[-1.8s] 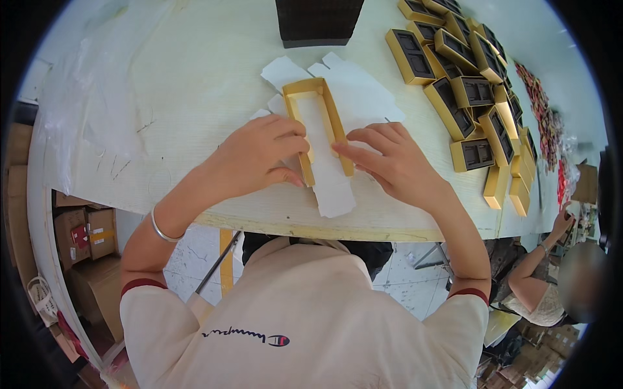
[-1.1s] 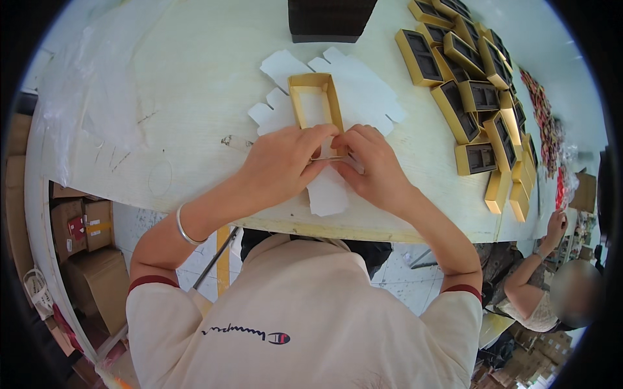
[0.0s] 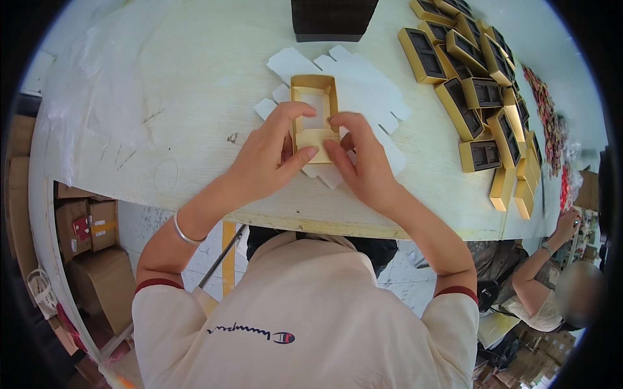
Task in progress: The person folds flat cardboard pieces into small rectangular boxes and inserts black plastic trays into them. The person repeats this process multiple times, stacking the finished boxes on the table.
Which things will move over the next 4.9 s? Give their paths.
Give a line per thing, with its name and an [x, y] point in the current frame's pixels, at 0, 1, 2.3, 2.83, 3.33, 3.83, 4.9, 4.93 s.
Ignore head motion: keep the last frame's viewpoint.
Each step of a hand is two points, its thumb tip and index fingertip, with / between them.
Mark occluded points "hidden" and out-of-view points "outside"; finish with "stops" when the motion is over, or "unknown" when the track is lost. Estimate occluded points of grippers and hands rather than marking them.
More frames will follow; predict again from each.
gold cardboard box: [315, 119] [319, 129] [320, 120] [328, 136] [357, 158] [343, 150] [333, 145] [333, 144]
black plastic tray: hidden hidden outside [389, 127] [366, 147] [349, 146] [336, 141] [336, 140]
left hand: [313, 149]/[313, 128] [312, 168]/[309, 137] [298, 159]/[299, 106] [298, 158]/[314, 93] [307, 150]/[343, 114] [330, 172]/[349, 109] [331, 168]/[353, 122] [331, 170]/[353, 123]
right hand: [326, 145]/[330, 137] [358, 110]/[344, 90] outside [430, 112]/[417, 110] [398, 147]/[411, 120] [375, 171]/[362, 147] [353, 199]/[363, 138] [350, 200]/[362, 137]

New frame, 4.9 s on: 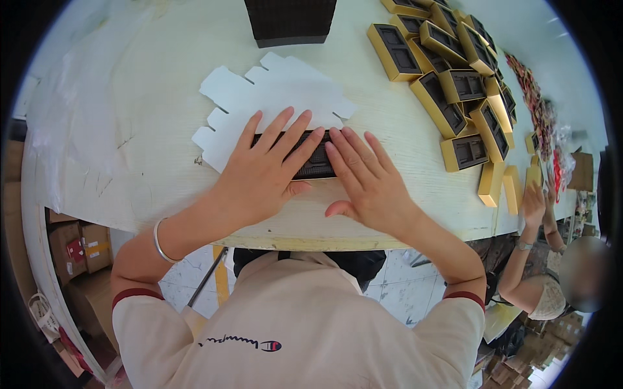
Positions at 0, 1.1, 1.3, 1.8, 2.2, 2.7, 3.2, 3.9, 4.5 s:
gold cardboard box: [297, 158] [446, 54] [442, 44] [442, 51] stops
black plastic tray: [299, 154] [448, 46] [446, 36] [444, 42] stops
gold cardboard box: hidden [210, 103] [210, 103] [282, 133] [283, 125] [283, 120] [284, 101] [292, 146] [287, 137]
right hand: [323, 213]/[330, 146] [457, 70]/[467, 53] [417, 69]/[426, 42] [315, 203]/[311, 158] [331, 175]/[324, 153] [325, 160]/[316, 149] [325, 114]/[328, 122] [336, 174]/[338, 165] [315, 151]/[328, 144]

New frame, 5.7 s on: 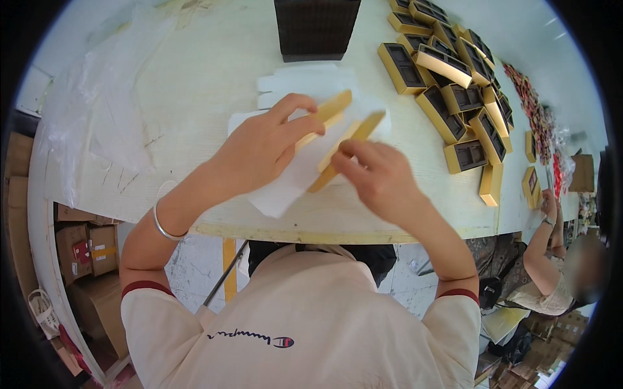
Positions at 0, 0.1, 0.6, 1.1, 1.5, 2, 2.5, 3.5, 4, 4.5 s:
gold cardboard box: [319, 148] [325, 149] [322, 130] [318, 123] [314, 123] [311, 120] [312, 113] [309, 104] [313, 140] [304, 133]
left hand: [288, 141]/[311, 134] [293, 157]/[312, 157] [295, 188]/[306, 162] [307, 162]/[313, 143] [312, 163]/[312, 158] [314, 149]/[318, 138] [315, 141]/[323, 115] [292, 156]/[308, 124] [295, 180]/[292, 160] [304, 175]/[304, 170]
right hand: [343, 179]/[341, 166] [354, 180]/[353, 168] [346, 169]/[336, 147] [317, 163]/[327, 153] [325, 173]/[320, 138] [322, 157]/[329, 133] [327, 151]/[331, 140] [339, 150]/[337, 141] [343, 174]/[333, 162] [327, 187]/[324, 160]

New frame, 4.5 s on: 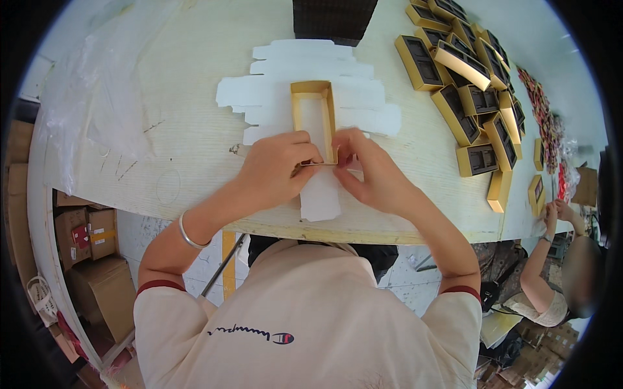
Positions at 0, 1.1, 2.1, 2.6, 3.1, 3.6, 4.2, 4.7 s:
gold cardboard box: [314, 124] [311, 116] [316, 132] [320, 132] [322, 149] [325, 145] [328, 147] [319, 143]
black plastic tray: hidden hidden outside outside [355, 146] [373, 151] [333, 143] [323, 140]
left hand: [312, 168]/[312, 164] [306, 160]/[305, 154] [293, 159]/[298, 107] [295, 159]/[303, 103] [303, 168]/[326, 107] [306, 169]/[324, 104] [314, 174]/[334, 115] [324, 174]/[331, 113]
right hand: [335, 182]/[334, 154] [328, 162]/[323, 156] outside outside [376, 120]/[368, 125] [390, 183]/[390, 139] [376, 161]/[359, 145] [370, 155]/[371, 151]

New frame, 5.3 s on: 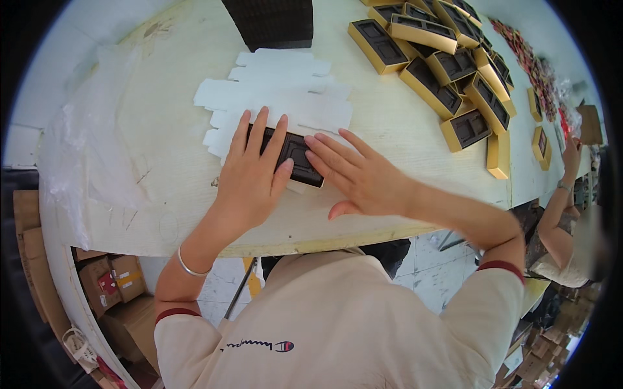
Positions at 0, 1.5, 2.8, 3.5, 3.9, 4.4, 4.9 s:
gold cardboard box: hidden [272, 131] [259, 114] [283, 133] [280, 129] [281, 125] [280, 124]
left hand: [285, 163]/[281, 120] [286, 155]/[271, 147] [275, 145]/[266, 119] [290, 168]/[283, 136] [281, 169]/[281, 157] [246, 110]/[244, 93] [252, 153]/[268, 132]
right hand: [328, 219]/[312, 155] [317, 145]/[309, 130] [288, 183]/[290, 164] [310, 153]/[312, 143] [314, 156]/[310, 146] [314, 137]/[305, 133] [320, 173]/[309, 159]

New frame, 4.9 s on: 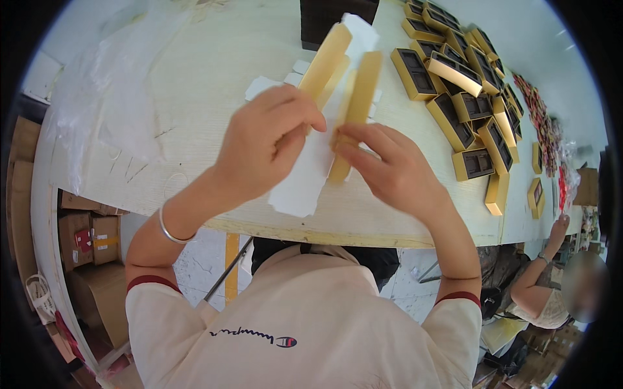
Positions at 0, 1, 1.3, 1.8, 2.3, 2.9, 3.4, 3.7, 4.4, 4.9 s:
gold cardboard box: [331, 115] [319, 123] [322, 121] [322, 119] [341, 100] [320, 140] [317, 134] [314, 131] [312, 126] [312, 123]
left hand: [297, 133]/[322, 117] [320, 162]/[311, 157] [323, 150]/[310, 152] [321, 160]/[318, 152] [292, 134]/[305, 107] [297, 178]/[303, 155] [314, 184]/[308, 172] [318, 176]/[311, 167] [310, 152]/[313, 129] [318, 167]/[319, 148]
right hand: [351, 169]/[347, 153] [337, 196]/[329, 162] [333, 149]/[337, 136] [336, 163]/[332, 156] [357, 135]/[364, 135] [348, 175]/[344, 165] [335, 175]/[343, 172] [329, 183]/[325, 167] [328, 157]/[330, 145] [335, 169]/[326, 157]

